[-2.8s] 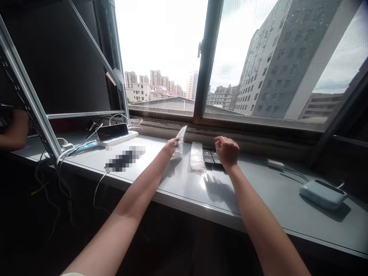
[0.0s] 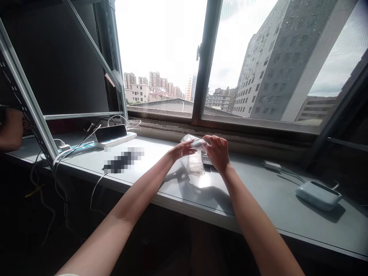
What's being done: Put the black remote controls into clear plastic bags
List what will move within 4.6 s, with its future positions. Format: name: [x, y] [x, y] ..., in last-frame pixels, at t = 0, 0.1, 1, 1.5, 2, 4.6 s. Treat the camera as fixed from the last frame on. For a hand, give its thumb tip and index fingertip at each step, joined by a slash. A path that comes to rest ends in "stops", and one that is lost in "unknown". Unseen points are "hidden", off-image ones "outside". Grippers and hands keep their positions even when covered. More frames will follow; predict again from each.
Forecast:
clear plastic bag: [193, 143] [193, 143] [193, 143] [191, 143] [188, 143] [188, 151]
left hand: [195, 140]/[197, 144] [195, 140]/[197, 144] [189, 140]/[195, 142] [185, 140]/[190, 140] [179, 140]/[182, 139] [186, 144]/[186, 139]
right hand: [205, 144]/[201, 146] [204, 144]/[201, 146] [201, 147]/[199, 148] [200, 149]/[198, 149] [199, 149]/[197, 151] [241, 132]/[246, 131]

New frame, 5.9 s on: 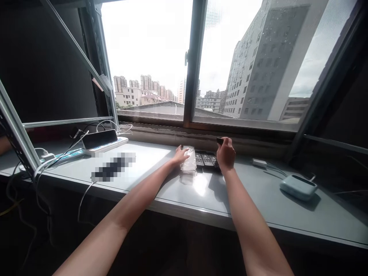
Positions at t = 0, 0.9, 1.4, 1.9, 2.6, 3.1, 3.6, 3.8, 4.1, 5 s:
black remote control: [221, 142] [220, 160] [222, 159] [221, 159] [222, 158] hidden hidden hidden hidden hidden
left hand: [189, 155]/[189, 149] [192, 161]/[193, 157] [192, 159]/[193, 157] unknown
right hand: [220, 143]/[220, 140] [221, 158]/[225, 155] [224, 159]/[229, 158] [223, 160]/[225, 159] [223, 160]/[224, 160] [222, 152]/[226, 155] [221, 152]/[225, 155] [220, 154]/[224, 157] [220, 155]/[224, 158] [226, 156]/[227, 160]

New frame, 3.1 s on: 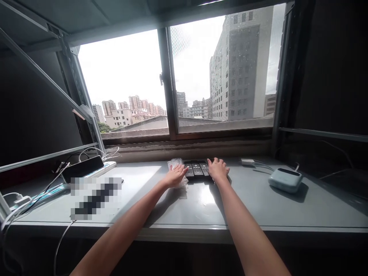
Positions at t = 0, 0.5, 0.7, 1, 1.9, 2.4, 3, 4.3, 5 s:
left hand: [186, 172]/[187, 167] [187, 167]/[183, 161] [176, 166]/[167, 160] [178, 168]/[169, 160] [156, 169]/[157, 169] [158, 169]/[158, 169] [158, 169]/[158, 169] [173, 169]/[170, 175] [178, 174]/[172, 177]
right hand: [210, 159]/[215, 161] [210, 160]/[215, 161] [209, 161]/[215, 164] [209, 163]/[214, 165] [215, 162]/[218, 166] [219, 165]/[220, 167] [223, 165]/[224, 167] [220, 166]/[219, 167] [219, 166]/[218, 166]

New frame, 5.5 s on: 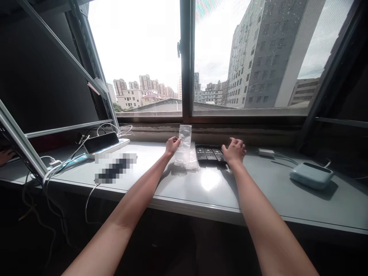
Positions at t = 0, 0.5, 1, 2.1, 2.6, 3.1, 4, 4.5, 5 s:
clear plastic bag: [184, 144] [181, 148] [185, 151] [184, 152] [185, 151] [184, 151] [176, 146] [174, 144] [173, 144]
left hand: [183, 138]/[182, 144] [179, 134]/[179, 141] [187, 150]/[186, 150] unknown
right hand: [225, 145]/[231, 139] [186, 153]/[180, 152] [190, 148]/[185, 147] [188, 148]/[186, 152] [188, 148]/[187, 151] [189, 148]/[186, 151] [181, 156]/[177, 151] [179, 159]/[177, 151] [181, 156]/[178, 151]

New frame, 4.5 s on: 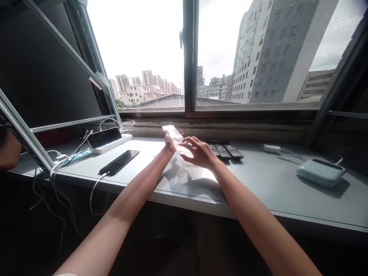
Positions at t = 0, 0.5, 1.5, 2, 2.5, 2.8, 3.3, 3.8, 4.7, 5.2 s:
clear plastic bag: [175, 140] [175, 139] [181, 135] [180, 137] [177, 134] [179, 133] [180, 134] [182, 135] [183, 132] [168, 134]
left hand: [165, 128]/[181, 130] [165, 127]/[180, 130] [174, 129]/[192, 130] [173, 129]/[187, 129] [166, 127]/[175, 123] [172, 125]/[178, 123] [174, 125]/[180, 124] [178, 126]/[183, 124] [181, 127]/[187, 125] [162, 127]/[170, 126]
right hand: [181, 154]/[179, 146] [183, 151]/[180, 146] [191, 149]/[180, 146] [196, 148]/[183, 143] [197, 148]/[182, 137] [197, 148]/[183, 138] [197, 147]/[184, 139] [198, 148]/[185, 140] [198, 148]/[185, 140] [205, 143]/[201, 136]

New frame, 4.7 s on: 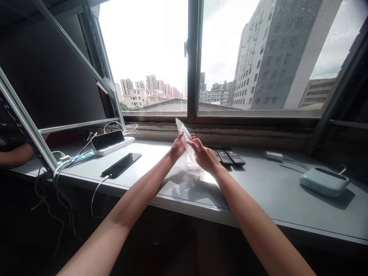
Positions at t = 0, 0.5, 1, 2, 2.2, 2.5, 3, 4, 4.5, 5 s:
clear plastic bag: [185, 137] [170, 138] [168, 139] [171, 140] [171, 140] [171, 140] [172, 141] [172, 141] [160, 142] hidden
black remote control: [235, 156] [235, 156] [230, 153] [224, 134] [221, 132] [221, 135] [222, 135] [216, 136] [200, 144] [185, 152]
left hand: [183, 132]/[189, 130] [165, 131]/[172, 131] [160, 133]/[170, 131] [165, 134]/[173, 133] [165, 134]/[173, 133] [165, 134]/[173, 134] [166, 134]/[173, 134] [166, 134]/[173, 133] [151, 139]/[160, 134] unknown
right hand: [200, 153]/[187, 144] [207, 148]/[203, 141] [231, 155]/[231, 153] [230, 137]/[222, 132] [224, 133]/[221, 134] [216, 136]/[221, 137] [222, 136]/[222, 136] [220, 137]/[216, 138] [201, 143]/[200, 143] [193, 160]/[187, 151]

